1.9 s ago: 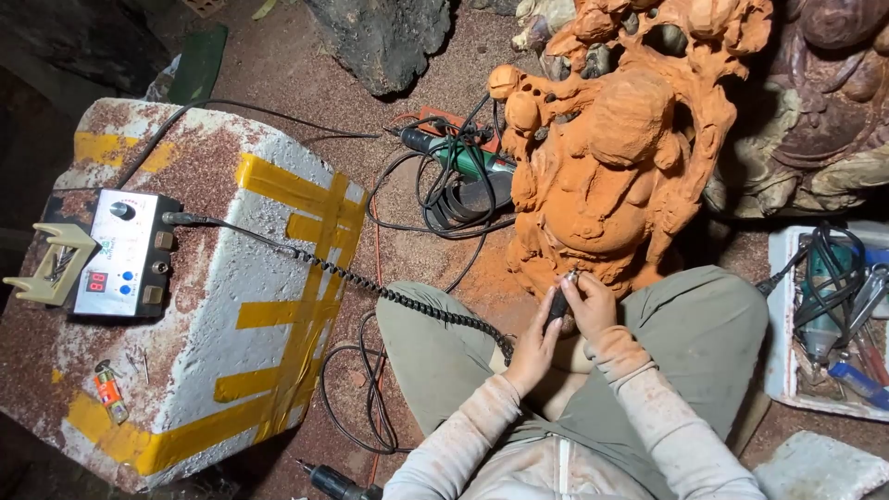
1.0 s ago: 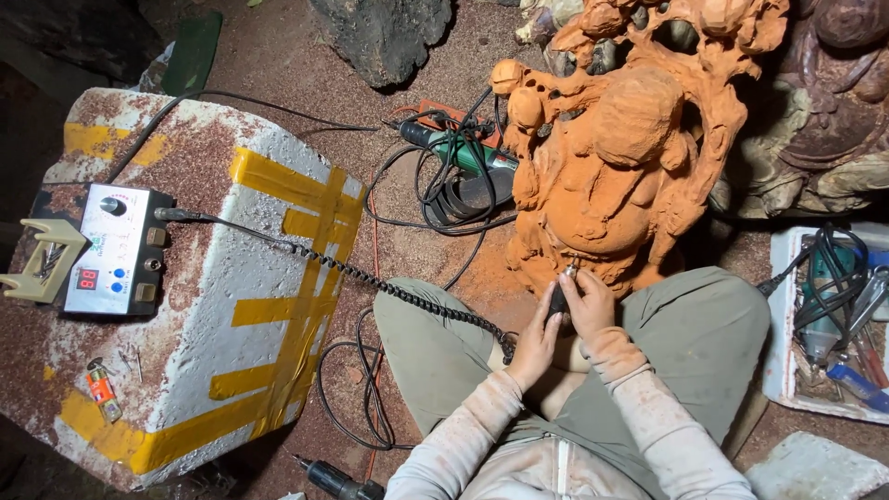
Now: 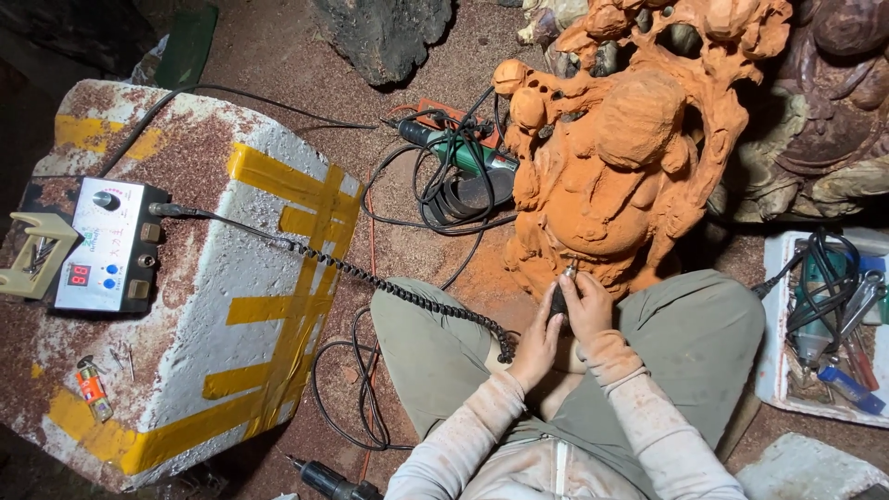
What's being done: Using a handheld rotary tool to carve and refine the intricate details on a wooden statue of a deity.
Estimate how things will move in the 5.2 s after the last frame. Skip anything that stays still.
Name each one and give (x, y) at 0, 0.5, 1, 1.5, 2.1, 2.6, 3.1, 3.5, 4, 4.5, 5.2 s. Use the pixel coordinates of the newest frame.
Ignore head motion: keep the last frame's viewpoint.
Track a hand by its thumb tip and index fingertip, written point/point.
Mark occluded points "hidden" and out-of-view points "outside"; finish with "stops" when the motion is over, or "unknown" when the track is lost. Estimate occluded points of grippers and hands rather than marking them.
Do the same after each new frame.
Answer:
black rotary carving handpiece with coiled cord: (558, 300) (558, 300) (555, 298) (545, 290) (540, 289) (541, 288) (544, 288) (540, 285) stops
left hand: (560, 319)/(554, 286) (560, 318)/(554, 284) (554, 320)/(550, 285) (545, 307)/(545, 275) (534, 305)/(538, 276) (538, 305)/(540, 273) (541, 303)/(542, 271) (539, 301)/(539, 269) (544, 297)/(541, 265) stops
right hand: (562, 276)/(566, 293) (559, 276)/(565, 293) (555, 278)/(560, 292) (558, 268)/(559, 288) (554, 268)/(561, 292) (555, 266)/(559, 286) (559, 264)/(560, 283) (550, 260)/(554, 280) (553, 258)/(557, 276) stops

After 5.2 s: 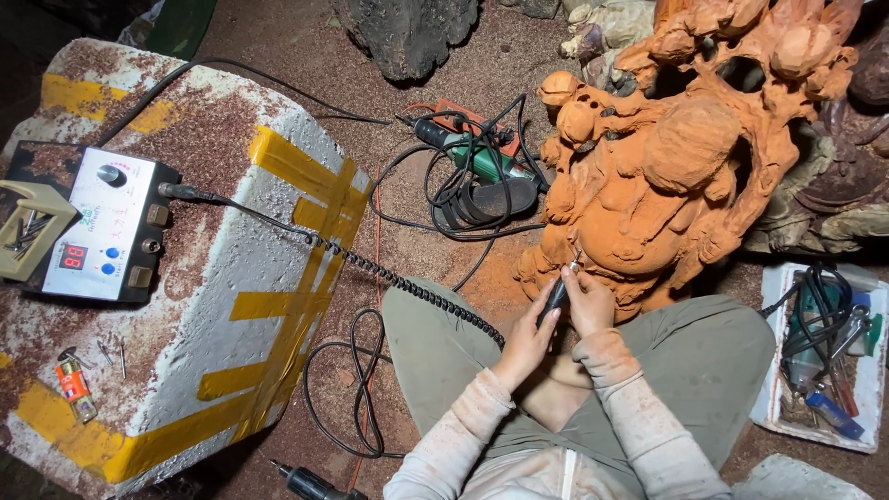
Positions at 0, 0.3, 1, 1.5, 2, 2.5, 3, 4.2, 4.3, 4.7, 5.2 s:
black rotary carving handpiece with coiled cord: (554, 297) (551, 288) (550, 274) (552, 268) (550, 267) (553, 266) (545, 285) (576, 356) (579, 352) (576, 348) (569, 335)
left hand: (555, 311)/(554, 281) (553, 303)/(551, 274) (558, 289)/(554, 260) (557, 281)/(556, 253) (549, 284)/(550, 254) (555, 282)/(557, 251) (552, 304)/(551, 271) (581, 384)/(574, 337) (584, 377)/(578, 328) (587, 367)/(574, 325) (582, 354)/(570, 315)
right hand: (562, 273)/(562, 289) (560, 264)/(558, 280) (559, 254)/(555, 273) (564, 249)/(559, 268) (561, 249)/(557, 268) (564, 245)/(558, 262) (554, 264)/(552, 282) (577, 331)/(575, 337) (580, 323)/(580, 323) (574, 316)/(576, 331) (567, 305)/(570, 321)

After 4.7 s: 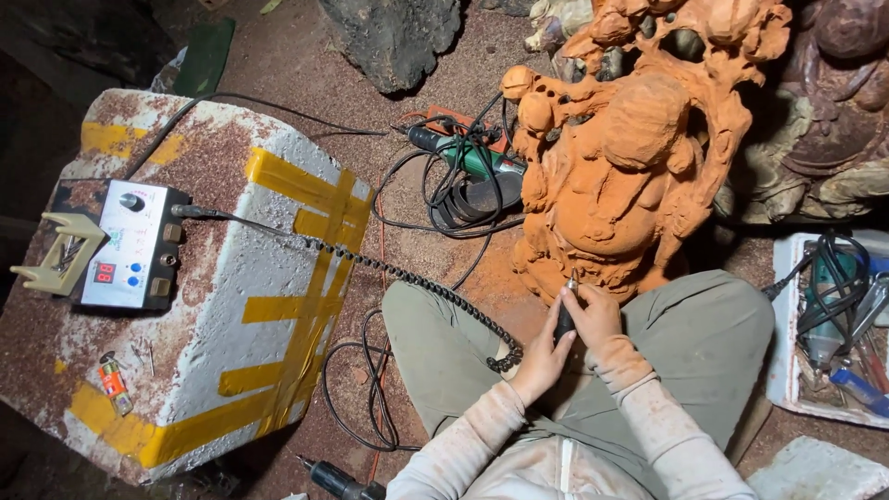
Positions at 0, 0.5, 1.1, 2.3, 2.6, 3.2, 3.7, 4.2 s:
black rotary carving handpiece with coiled cord: (564, 318) (558, 307) (558, 303) (556, 301) (557, 309) (565, 313) stops
left hand: (572, 334)/(559, 295) (568, 322)/(556, 286) (564, 316)/(555, 283) (563, 316)/(554, 279) (564, 323)/(556, 288) (573, 324)/(561, 293) stops
right hand: (562, 288)/(567, 303) (555, 279)/(563, 294) (558, 274)/(564, 290) (557, 276)/(561, 291) (560, 283)/(567, 299) (566, 279)/(572, 287) stops

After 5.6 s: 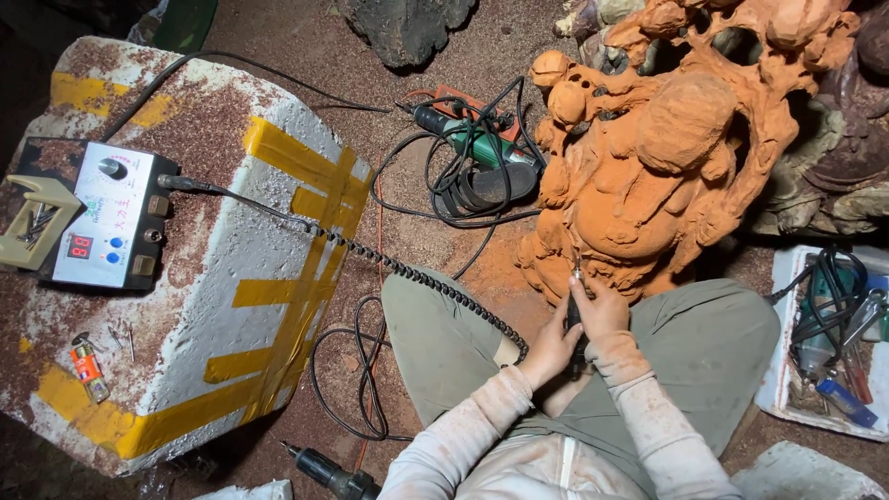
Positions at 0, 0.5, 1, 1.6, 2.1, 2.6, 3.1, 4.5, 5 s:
right hand: (573, 279)/(576, 284) (571, 279)/(576, 282) (574, 281)/(578, 284) (573, 283)/(576, 298) (574, 286)/(577, 303) stops

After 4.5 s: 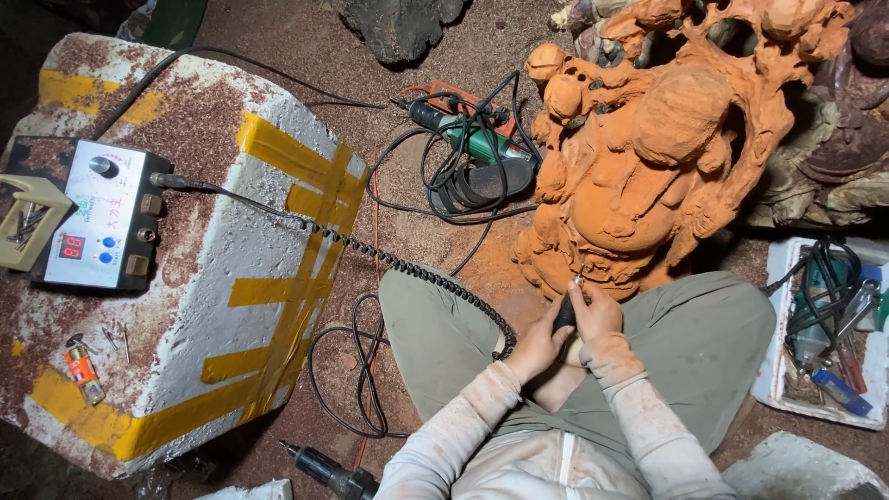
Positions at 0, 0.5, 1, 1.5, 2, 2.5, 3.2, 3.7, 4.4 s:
left hand: (575, 327)/(562, 298) (572, 328)/(563, 294) (573, 324)/(562, 293) (572, 326)/(562, 293) (572, 324)/(561, 294) (573, 323)/(563, 290) (573, 328)/(562, 296) (574, 335)/(564, 300) (576, 336)/(569, 323)

